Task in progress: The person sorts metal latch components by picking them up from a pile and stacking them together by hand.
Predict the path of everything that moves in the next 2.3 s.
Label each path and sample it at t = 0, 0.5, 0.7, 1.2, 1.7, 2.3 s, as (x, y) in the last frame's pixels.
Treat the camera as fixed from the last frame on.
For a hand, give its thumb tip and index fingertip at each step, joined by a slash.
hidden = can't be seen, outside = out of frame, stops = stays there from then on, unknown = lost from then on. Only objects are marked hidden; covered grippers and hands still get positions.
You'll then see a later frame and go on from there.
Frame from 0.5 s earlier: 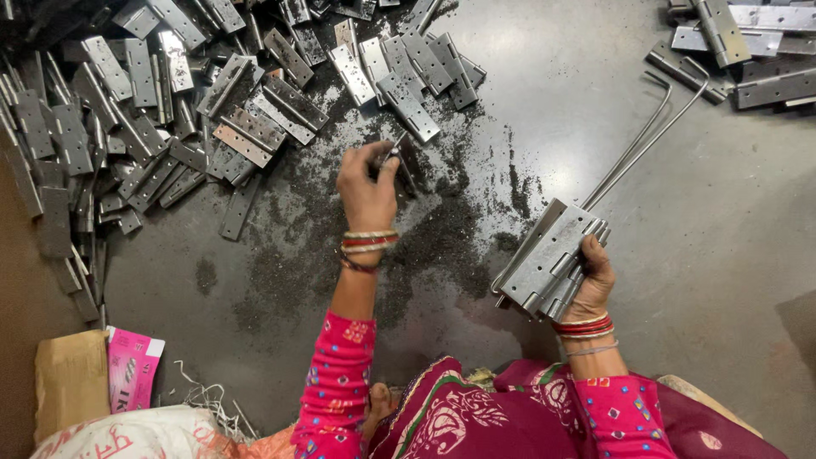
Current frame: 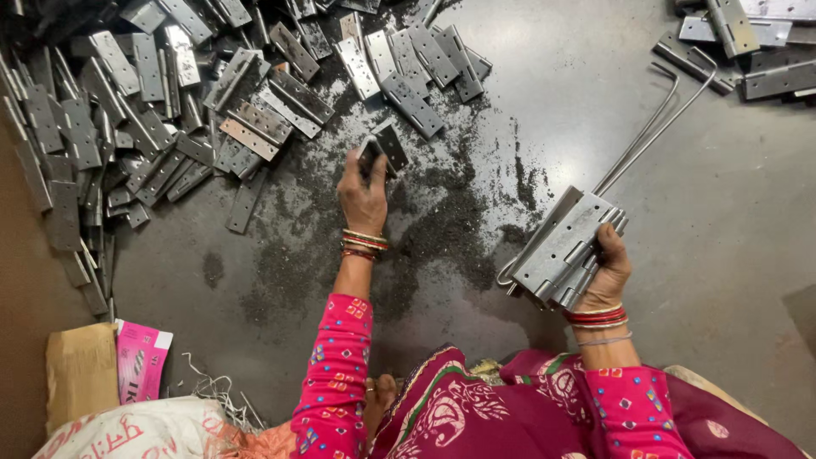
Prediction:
single steel hinge: (384, 149) (427, 206) (515, 223) (609, 240) (383, 216) (388, 174)
stack of steel hinges: (567, 249) (681, 238) (714, 241) (706, 240) (685, 238) (669, 235)
bent wire double hook: (611, 177) (611, 177) (611, 177) (667, 201) (661, 191) (661, 191)
left hand: (381, 157)/(374, 152) (423, 189)/(431, 178) (511, 231)/(506, 217) (602, 262)/(593, 244) (385, 200)/(367, 197) (394, 169)/(377, 162)
right hand: (607, 226)/(590, 210) (764, 229)/(727, 199) (805, 239)/(771, 208) (793, 236)/(763, 211) (765, 229)/(741, 203) (740, 224)/(719, 201)

